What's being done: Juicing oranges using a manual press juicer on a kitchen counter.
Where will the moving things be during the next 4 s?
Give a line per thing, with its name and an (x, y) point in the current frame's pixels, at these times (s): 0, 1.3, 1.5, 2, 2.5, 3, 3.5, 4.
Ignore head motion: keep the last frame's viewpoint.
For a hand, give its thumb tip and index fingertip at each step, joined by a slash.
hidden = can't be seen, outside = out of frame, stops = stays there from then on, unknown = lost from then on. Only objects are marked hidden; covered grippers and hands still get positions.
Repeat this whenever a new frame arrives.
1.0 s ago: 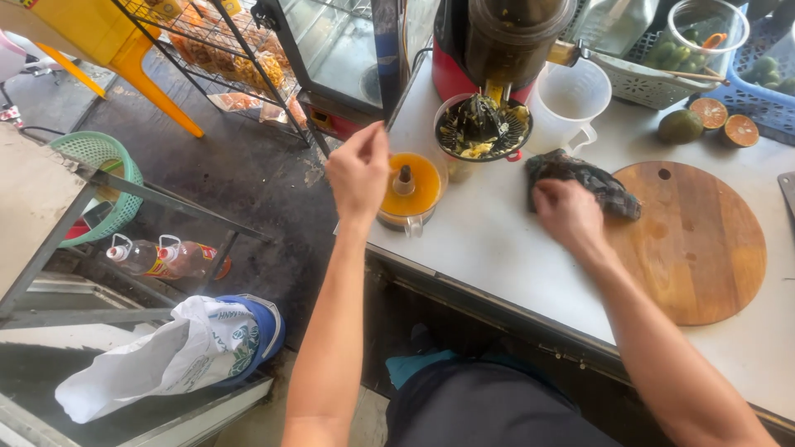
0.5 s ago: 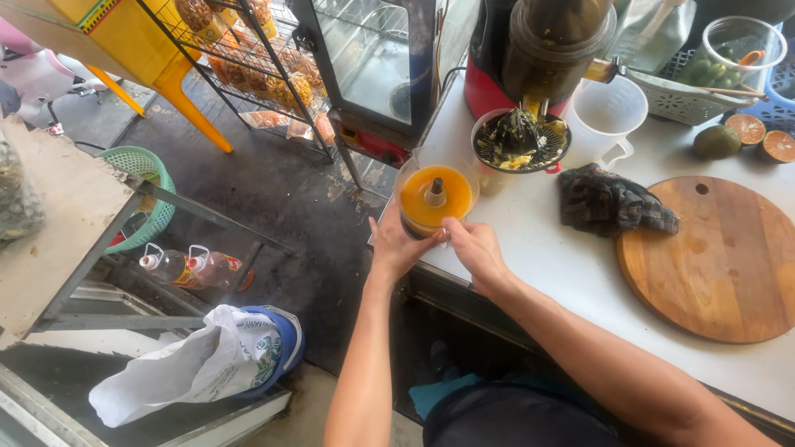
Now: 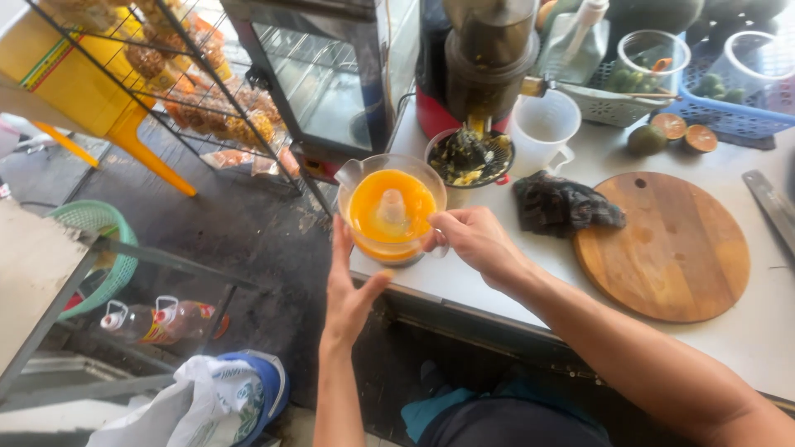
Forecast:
clear plastic citrus juicer jug: (391, 211) (597, 63) (589, 68) (584, 71) (580, 71) (576, 72) stops
left hand: (395, 275)/(337, 218) (583, 78)/(540, 98) (578, 77)/(527, 109) (574, 78)/(526, 109) (571, 77)/(525, 109) (568, 81)/(520, 111) (562, 82)/(518, 110) (563, 81)/(514, 115)
right hand: (423, 219)/(422, 246) (562, 9)/outside (561, 7)/outside outside outside outside outside (552, 15)/(538, 6)

